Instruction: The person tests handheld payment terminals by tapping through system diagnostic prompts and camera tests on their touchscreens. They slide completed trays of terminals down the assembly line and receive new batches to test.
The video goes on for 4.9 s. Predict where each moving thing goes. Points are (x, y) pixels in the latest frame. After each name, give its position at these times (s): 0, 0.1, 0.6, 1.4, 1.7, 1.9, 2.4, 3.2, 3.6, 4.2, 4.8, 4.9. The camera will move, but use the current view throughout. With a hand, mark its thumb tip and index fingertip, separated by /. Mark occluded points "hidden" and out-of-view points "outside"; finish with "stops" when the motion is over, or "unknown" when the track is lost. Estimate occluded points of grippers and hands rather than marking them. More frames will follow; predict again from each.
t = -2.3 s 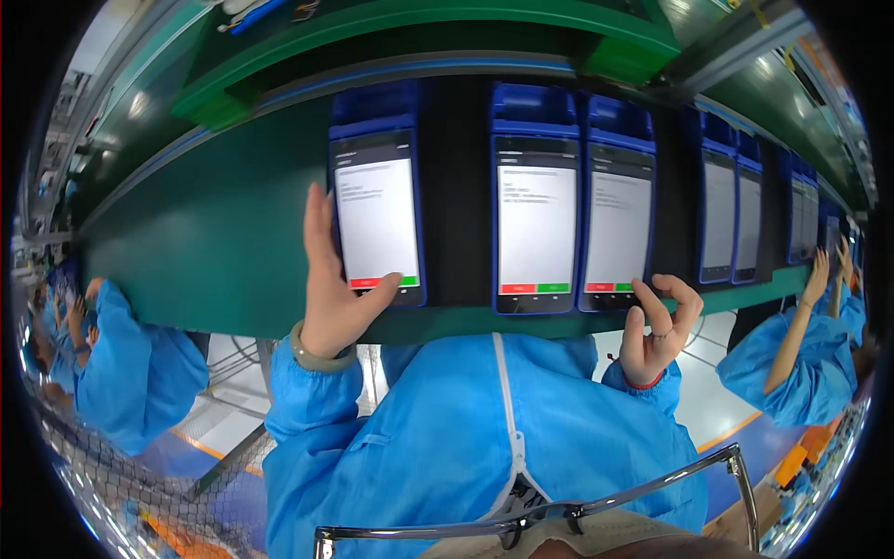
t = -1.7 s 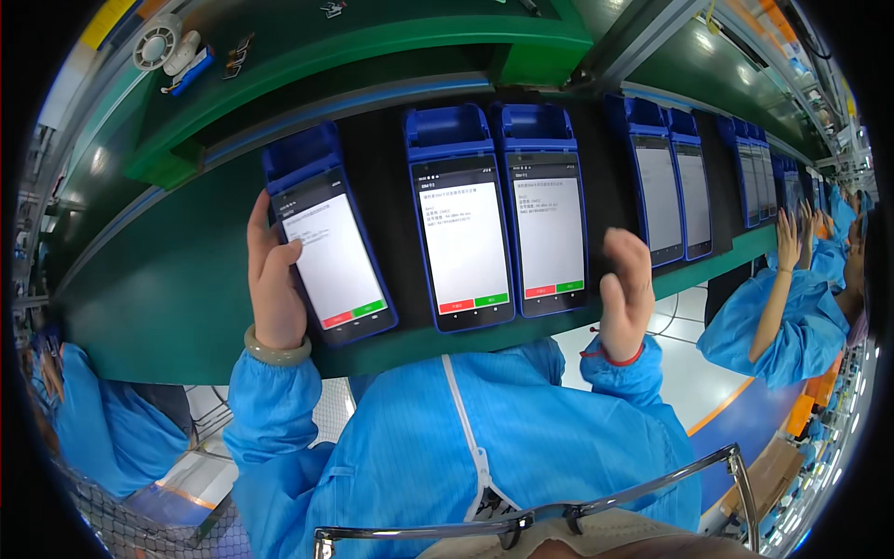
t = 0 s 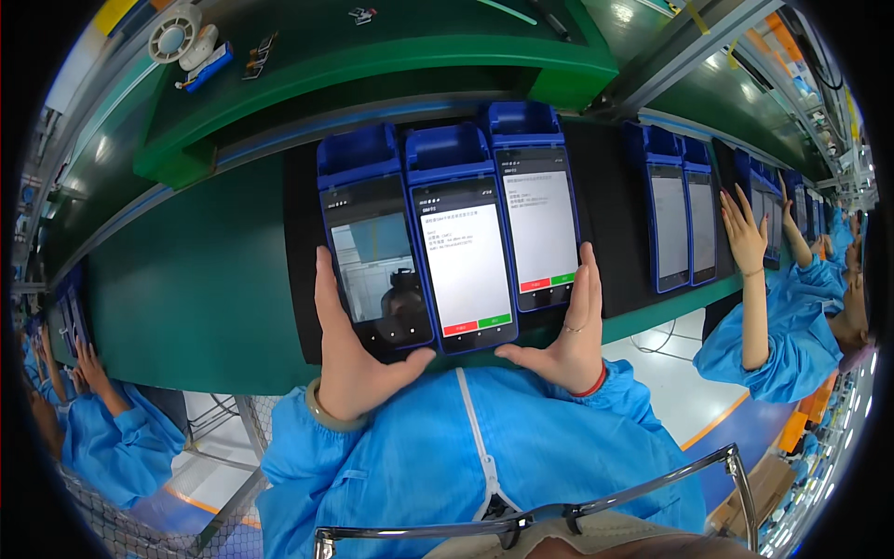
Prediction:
left hand: (431, 354)/(321, 255) (437, 357)/(324, 268) (441, 350)/(338, 273) (437, 349)/(327, 271) (437, 350)/(325, 270) (437, 349)/(324, 270) (431, 343)/(321, 274) (384, 344)/(293, 269) (357, 348)/(287, 260) (371, 334)/(292, 259) (367, 340)/(306, 260) (374, 334)/(311, 257)
right hand: (502, 351)/(587, 258) (496, 349)/(586, 259) (512, 339)/(534, 303) (560, 309)/(589, 274) (554, 309)/(585, 275) (556, 315)/(586, 281) (560, 324)/(584, 292) (526, 337)/(535, 301) (471, 365)/(463, 333) (525, 341)/(538, 314) stops

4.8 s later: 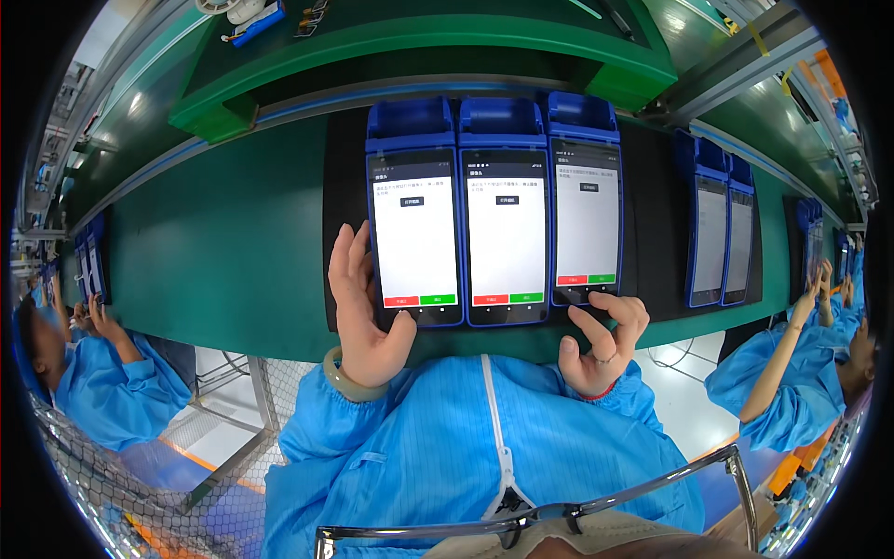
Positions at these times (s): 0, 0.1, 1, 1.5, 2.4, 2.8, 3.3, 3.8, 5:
right hand: (561, 333)/(573, 313) (560, 335)/(572, 313) (602, 310)/(617, 283) (611, 305)/(627, 280) (588, 313)/(597, 290) (581, 316)/(588, 292) (532, 333)/(538, 303) (566, 322)/(575, 292) (587, 322)/(590, 303)

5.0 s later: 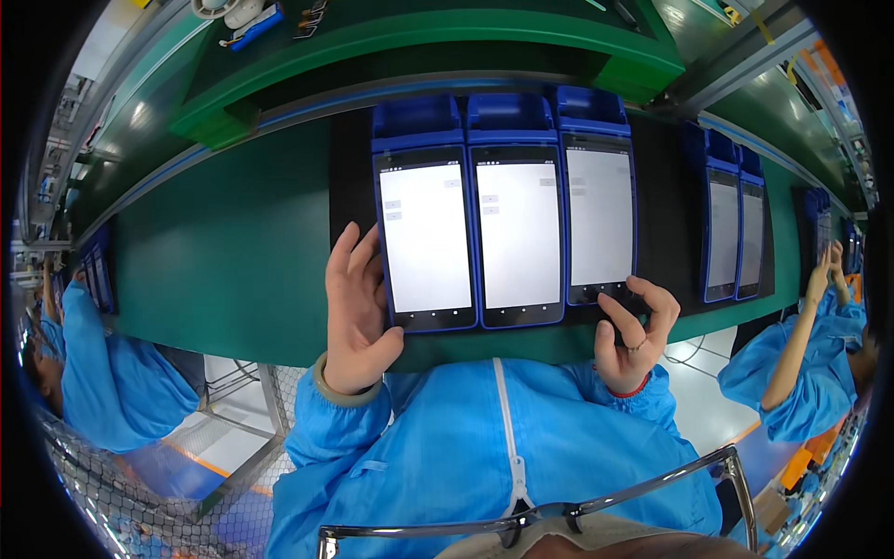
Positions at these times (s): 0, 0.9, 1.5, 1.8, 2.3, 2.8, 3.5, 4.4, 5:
left hand: (398, 332)/(349, 224) (397, 335)/(350, 226) (395, 333)/(348, 226) (396, 331)/(347, 224) (413, 321)/(355, 221) (405, 322)/(355, 224) (424, 311)/(364, 226) (315, 277)/(325, 155) (329, 237)/(327, 157)
right hand: (601, 321)/(604, 301) (600, 318)/(605, 297) (586, 321)/(594, 296) (565, 334)/(571, 305) (542, 345)/(540, 318) (609, 326)/(613, 304) (610, 321)/(612, 301) (627, 324)/(637, 318) (639, 316)/(649, 309)

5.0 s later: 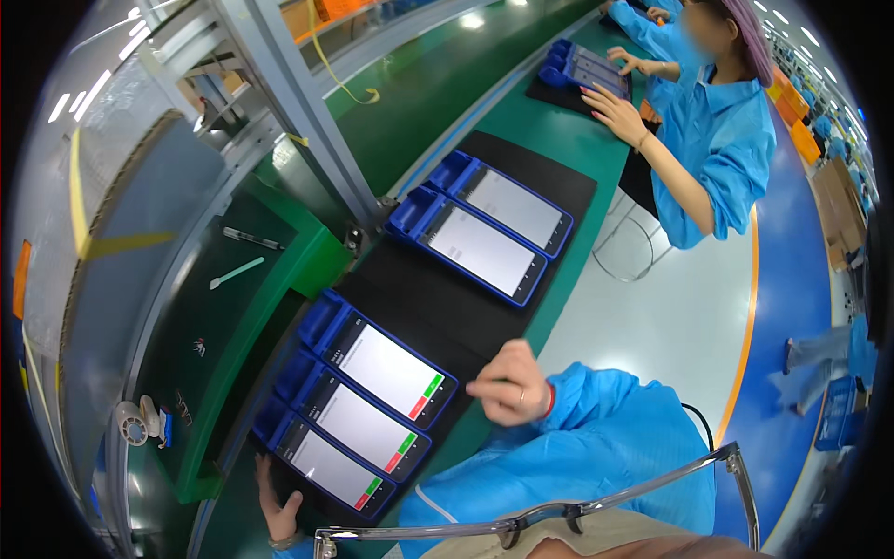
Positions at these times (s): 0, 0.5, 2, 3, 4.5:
blue payment terminal: (321, 461) (321, 461) (321, 461) (383, 370) (415, 346)
blue payment terminal: (353, 416) (353, 416) (353, 416) (426, 320) (429, 345)
blue payment terminal: (380, 363) (380, 363) (380, 363) (462, 266) (528, 171)
black tray mat: (353, 422) (353, 422) (353, 422) (421, 338) (410, 385)
left hand: (307, 497)/(267, 457) (295, 481)/(263, 454) (310, 388)/(305, 363) (303, 442)/(282, 423) (341, 501)/(340, 502)
right hand: (491, 378)/(480, 377) (532, 308)/(533, 283) (544, 297)/(545, 283) (455, 396)/(441, 393) (442, 457)/(420, 455)

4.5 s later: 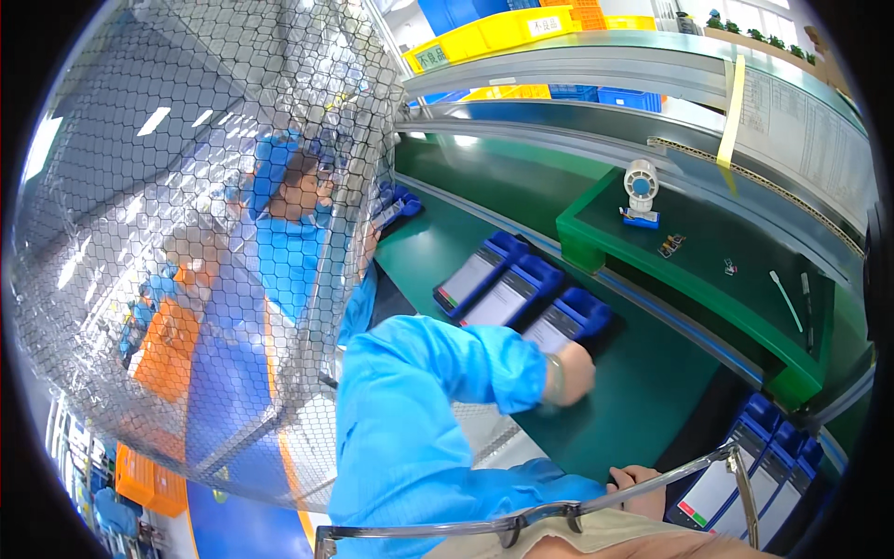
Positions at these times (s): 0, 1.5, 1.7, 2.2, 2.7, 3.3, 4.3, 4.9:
blue payment terminal: (478, 274) (536, 328) (547, 341) (609, 382) (623, 389) (631, 393) stops
blue payment terminal: (511, 296) (588, 370) (600, 385) (665, 426) stops
blue payment terminal: (562, 327) (653, 423) (665, 434) (725, 476) (720, 478) (708, 459) stops
black tray mat: (517, 303) (597, 383) (610, 394) (670, 432) stops
left hand: (567, 389)/(563, 387) (510, 282)/(527, 288) (523, 299)/(541, 298) (585, 358)/(599, 339) (622, 339)/(639, 334) (633, 352)/(648, 336) (588, 426)/(617, 358) (596, 439)/(624, 366)
right hand: (608, 492)/(615, 473) (604, 499)/(652, 456) (612, 511)/(671, 469) (674, 529)/(747, 492) (750, 477)/(760, 461) (740, 459)/(745, 444) (625, 515)/(642, 496) (673, 527)/(700, 508)

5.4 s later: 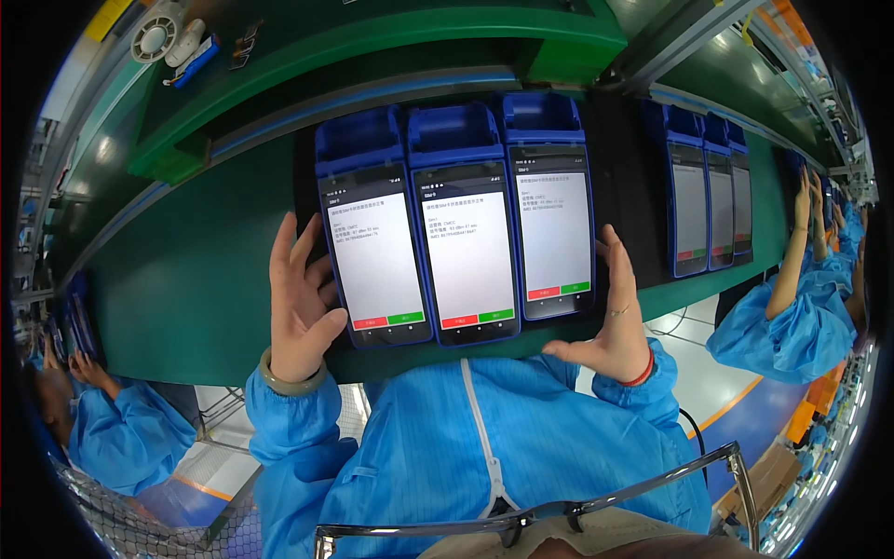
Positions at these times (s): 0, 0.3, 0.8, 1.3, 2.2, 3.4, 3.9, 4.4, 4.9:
blue payment terminal: (372, 231) (372, 231) (372, 230) (368, 230) (389, 229) stops
black tray mat: (465, 226) (465, 226) (465, 217) (463, 216) (482, 218) stops
left hand: (345, 310)/(289, 215) (307, 284)/(256, 221) (316, 293)/(278, 218) (390, 354)/(318, 247) (313, 340)/(267, 242) (439, 366)/(427, 331) (399, 354)/(388, 321) (157, 286)/(140, 274) (144, 299)/(140, 304)
right hand: (543, 349)/(605, 240) (506, 345)/(581, 247) (502, 331)/(585, 246) (551, 334)/(597, 237) (541, 344)/(599, 230) (534, 333)/(538, 305) (617, 301)/(620, 277) (632, 274)/(640, 252) (644, 280)/(650, 261)

